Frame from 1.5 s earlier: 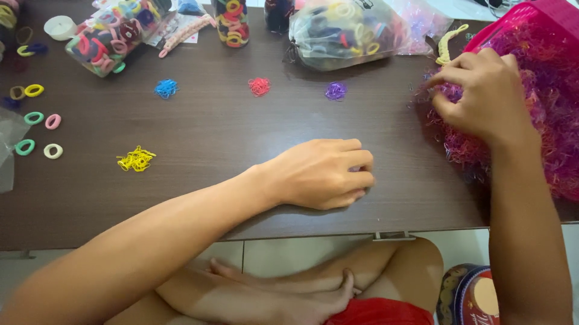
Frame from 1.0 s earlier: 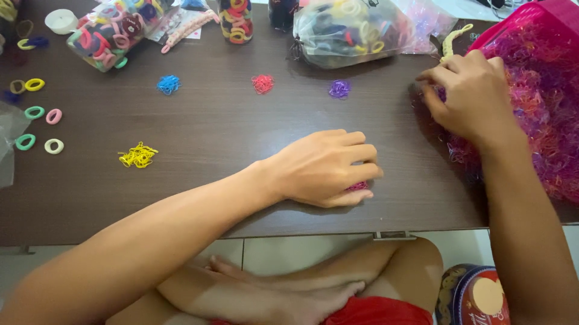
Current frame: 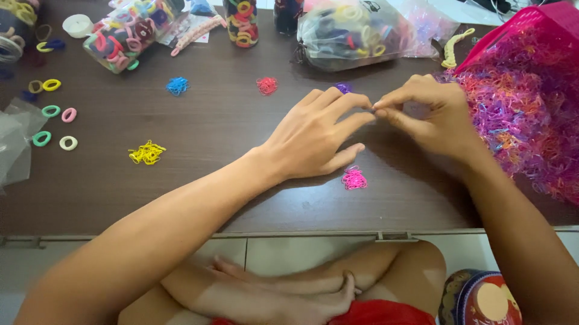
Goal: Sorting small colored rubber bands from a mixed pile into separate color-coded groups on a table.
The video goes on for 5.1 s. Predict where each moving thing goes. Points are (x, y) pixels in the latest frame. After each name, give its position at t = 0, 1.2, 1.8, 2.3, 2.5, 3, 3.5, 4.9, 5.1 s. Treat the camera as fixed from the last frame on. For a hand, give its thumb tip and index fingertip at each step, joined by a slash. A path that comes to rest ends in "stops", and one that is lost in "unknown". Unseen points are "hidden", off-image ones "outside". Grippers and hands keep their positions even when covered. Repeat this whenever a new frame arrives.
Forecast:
small blue rubber band: (374, 110) (168, 77) hidden hidden hidden hidden hidden hidden hidden
small red rubber band: hidden hidden hidden hidden hidden (405, 92) (362, 114) (271, 83) hidden
left hand: (359, 145)/(369, 117) (150, 83)/(163, 68) outside (315, 90)/(313, 81) (327, 106)/(322, 103) (338, 130)/(345, 116) (342, 132)/(354, 116) (279, 79)/(273, 55) (280, 81)/(272, 69)
right hand: (381, 115)/(381, 107) (389, 105)/(387, 97) (463, 64)/(455, 62) (431, 87)/(431, 82) (425, 87)/(427, 83) (410, 87)/(409, 86) (368, 107)/(369, 111) (417, 71)/(413, 73) (457, 60)/(453, 63)

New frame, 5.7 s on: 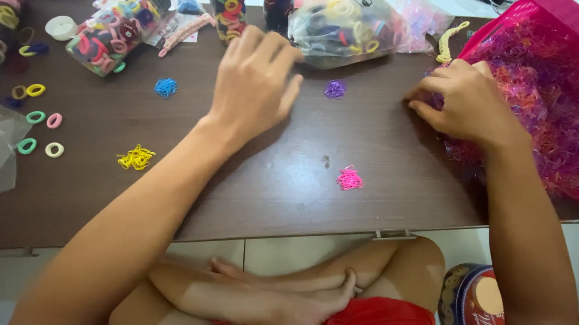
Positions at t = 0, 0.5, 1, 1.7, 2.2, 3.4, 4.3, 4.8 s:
small purple rubber band: (408, 100) (363, 86) (354, 101) hidden hidden hidden hidden hidden
small yellow rubber band: hidden hidden hidden hidden hidden (334, 99) (123, 129) (126, 147)
left hand: (294, 68)/(295, 53) (318, 112)/(314, 104) (317, 113)/(316, 106) (317, 112)/(314, 105) (317, 111)/(316, 103) (327, 107)/(332, 90) (113, 136)/(117, 130) (116, 152)/(122, 146)
right hand: (418, 106)/(415, 98) (370, 93)/(369, 87) (367, 95)/(362, 100) (451, 60)/(442, 61) (438, 87)/(439, 79) (341, 99)/(344, 99) (349, 78)/(345, 70) (355, 68)/(352, 59)

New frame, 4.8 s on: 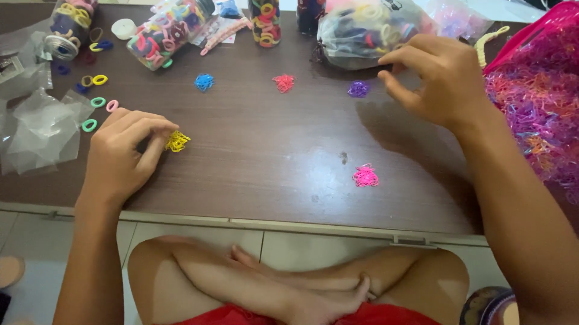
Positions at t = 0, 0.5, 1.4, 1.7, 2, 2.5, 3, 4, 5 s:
small yellow rubber band: (174, 131) (189, 142) (165, 151) stops
small pink rubber band: hidden hidden hidden (463, 129) (461, 129) (382, 180) hidden hidden hidden
left hand: (165, 134)/(171, 130) (184, 146)/(187, 140) (349, 143)/(335, 132) (370, 134)/(355, 134) (368, 138)/(355, 136) (363, 129)/(359, 126) (380, 206)/(380, 157) (387, 186)/(379, 170) (389, 174)/(379, 156)
right hand: (387, 67)/(384, 59) (393, 64)/(391, 56) (497, 103)/(471, 95) (481, 131)/(469, 126) (479, 130)/(469, 129) (394, 185)/(388, 185) (428, 98)/(429, 87) (479, 75)/(468, 68) (474, 87)/(473, 77)

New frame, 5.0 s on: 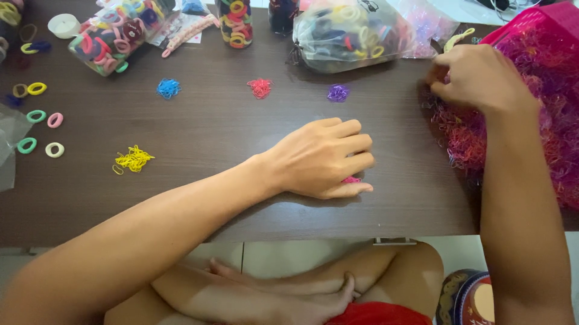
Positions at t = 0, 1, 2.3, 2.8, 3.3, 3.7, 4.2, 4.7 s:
small blue rubber band: hidden (399, 81) hidden (163, 78) hidden hidden hidden hidden
small red rubber band: hidden hidden hidden hidden hidden hidden (431, 89) (360, 116)
left hand: (369, 183)/(358, 165) (369, 158)/(358, 138) (266, 84)/(271, 79) (147, 75)/(144, 56) (204, 22)/(192, 7) (308, 80)/(304, 83) (317, 95)/(310, 102) (354, 125)/(355, 110)
right hand: (440, 89)/(438, 79) (407, 84)/(400, 78) (359, 122)/(353, 94) (365, 119)/(356, 93) (444, 66)/(438, 51) (443, 97)/(437, 85) (446, 92)/(438, 80) (366, 121)/(363, 116)

